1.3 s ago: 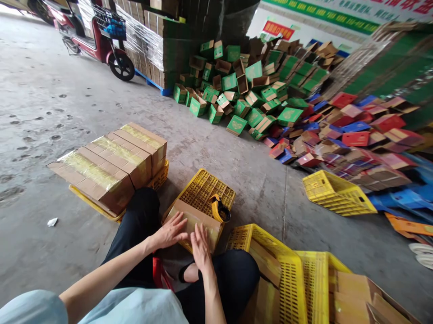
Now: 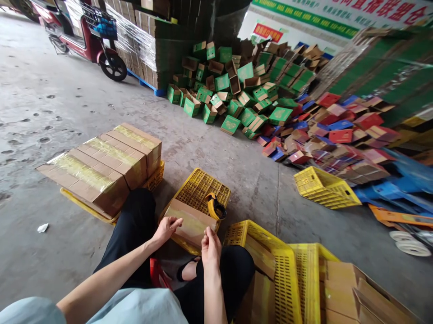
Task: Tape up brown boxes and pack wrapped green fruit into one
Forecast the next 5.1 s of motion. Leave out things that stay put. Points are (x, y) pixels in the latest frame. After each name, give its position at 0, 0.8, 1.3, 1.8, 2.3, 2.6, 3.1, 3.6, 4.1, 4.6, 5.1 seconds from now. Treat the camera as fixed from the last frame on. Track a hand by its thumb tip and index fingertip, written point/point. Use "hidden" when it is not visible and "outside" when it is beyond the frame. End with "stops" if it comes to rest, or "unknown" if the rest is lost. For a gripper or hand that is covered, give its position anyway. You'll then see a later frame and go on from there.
left hand: (184, 218)/(180, 228) (184, 230)/(183, 212) (183, 231)/(184, 215) (186, 232)/(185, 215) (179, 228)/(182, 215) (176, 228)/(176, 215) (169, 219)/(176, 213) (180, 222)/(176, 215) (181, 224)/(181, 213) (186, 230)/(184, 211) (180, 216)/(174, 204)
right hand: (208, 227)/(206, 230) (199, 228)/(204, 223) (190, 236)/(197, 225) (199, 231)/(209, 224) (184, 228)/(192, 218) (179, 227)/(188, 217) (174, 222)/(176, 210) (198, 230)/(208, 222) (193, 230)/(201, 220) (209, 229)/(214, 225) (210, 235)/(211, 231)

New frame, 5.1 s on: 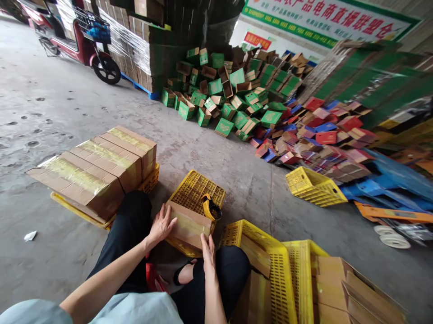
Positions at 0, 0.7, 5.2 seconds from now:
left hand: (175, 218)/(169, 206) (180, 222)/(187, 211) (174, 231)/(174, 206)
right hand: (204, 235)/(206, 232) (185, 231)/(199, 215) unknown

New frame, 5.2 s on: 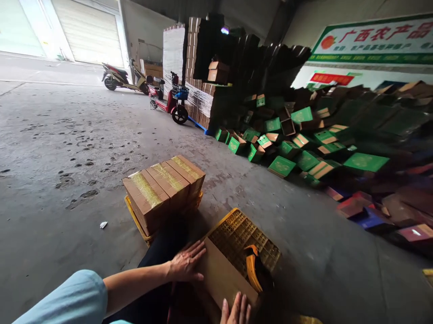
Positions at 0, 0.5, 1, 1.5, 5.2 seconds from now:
left hand: (203, 283)/(207, 249) (197, 289)/(205, 251) (199, 281)/(207, 256) (203, 303)/(209, 257) (215, 300)/(226, 275)

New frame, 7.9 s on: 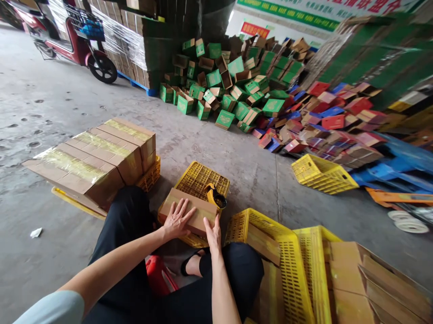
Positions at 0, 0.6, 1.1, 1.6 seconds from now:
left hand: (188, 232)/(194, 207) (185, 232)/(195, 208) (187, 234)/(195, 208) (174, 208)/(169, 194)
right hand: (206, 217)/(216, 214) (205, 225)/(215, 221) (206, 219)/(209, 223) (212, 215)/(212, 212)

